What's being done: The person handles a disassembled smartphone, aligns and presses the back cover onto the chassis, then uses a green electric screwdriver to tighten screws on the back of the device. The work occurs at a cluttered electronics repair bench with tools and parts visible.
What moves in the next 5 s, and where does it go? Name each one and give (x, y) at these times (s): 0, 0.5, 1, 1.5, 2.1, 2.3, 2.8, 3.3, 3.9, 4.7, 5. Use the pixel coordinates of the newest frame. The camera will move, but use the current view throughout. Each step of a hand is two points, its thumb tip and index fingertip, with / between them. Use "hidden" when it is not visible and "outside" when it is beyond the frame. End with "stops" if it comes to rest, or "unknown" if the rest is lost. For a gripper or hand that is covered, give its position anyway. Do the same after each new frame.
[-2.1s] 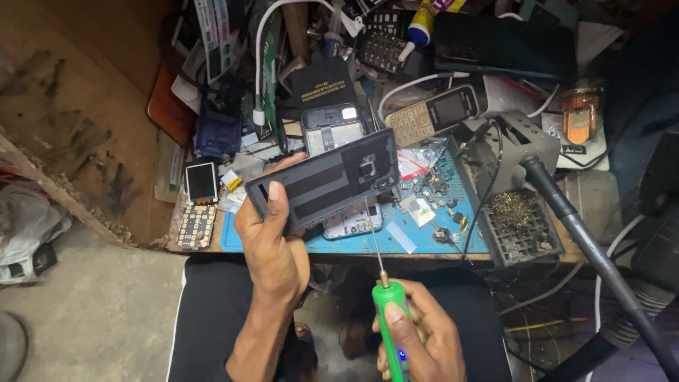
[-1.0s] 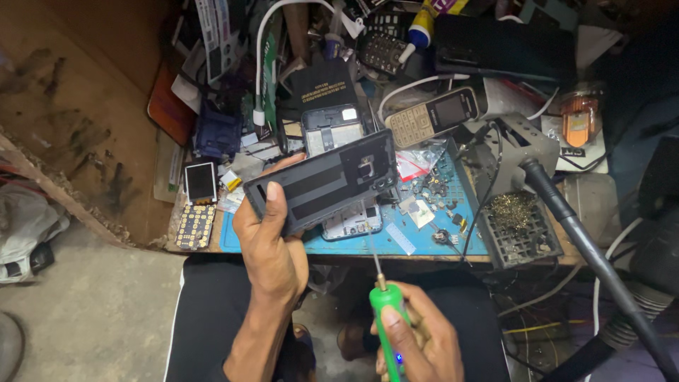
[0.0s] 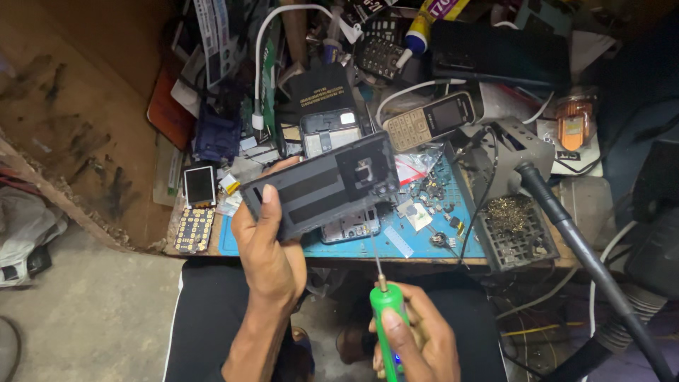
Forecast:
black smartphone back cover: (320, 186) (412, 237) (408, 242) (313, 187) stops
green electric screwdriver: (387, 311) (403, 327) (401, 325) (378, 312) (385, 309) (386, 310) (385, 308) (390, 305) (383, 308) (387, 308) (389, 306)
left hand: (268, 187)/(290, 164) (381, 242)/(375, 211) (382, 250)/(391, 222) (276, 191)/(290, 172) (277, 192)/(289, 175) (274, 189)/(282, 173) stops
right hand: (386, 317)/(378, 287) (408, 345)/(403, 287) (407, 341)/(399, 285) (376, 321)/(373, 281) (377, 318)/(380, 279) (380, 316)/(383, 278) (375, 317)/(381, 277) (378, 312)/(384, 276) (374, 315)/(381, 277) (379, 313)/(386, 275) (380, 313)/(387, 277)

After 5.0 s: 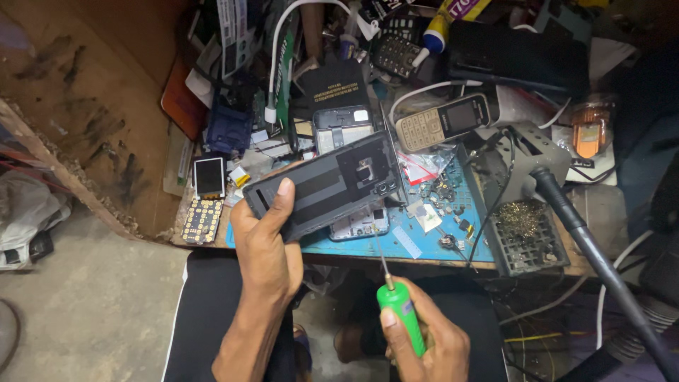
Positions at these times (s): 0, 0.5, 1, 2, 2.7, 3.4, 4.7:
green electric screwdriver: (396, 308) (381, 308) (382, 307) (374, 308) (367, 313) (363, 314) (388, 314)
right hand: (386, 314)/(394, 278) (401, 325)/(373, 279) (400, 328)/(372, 275) (380, 368)/(374, 267) (376, 371)/(365, 271) (372, 370)/(362, 273) (390, 315)/(378, 288)

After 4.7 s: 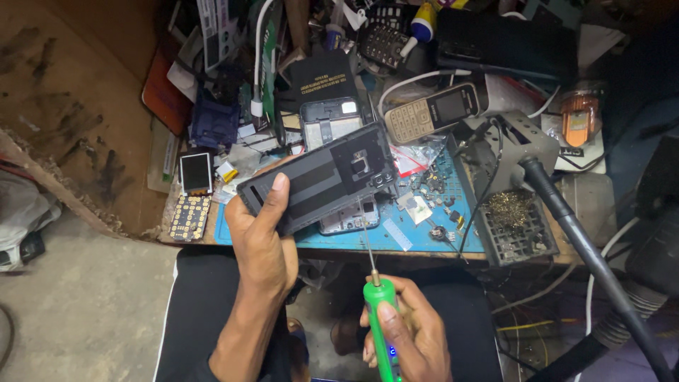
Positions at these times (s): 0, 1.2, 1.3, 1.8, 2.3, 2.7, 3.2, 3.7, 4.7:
right hand: (383, 307)/(371, 280) (376, 307)/(377, 274) (372, 310)/(374, 276) (377, 305)/(379, 273) (375, 307)/(378, 272) (371, 308)/(374, 276) (364, 315)/(369, 278) (360, 316)/(365, 282) (355, 315)/(360, 281)

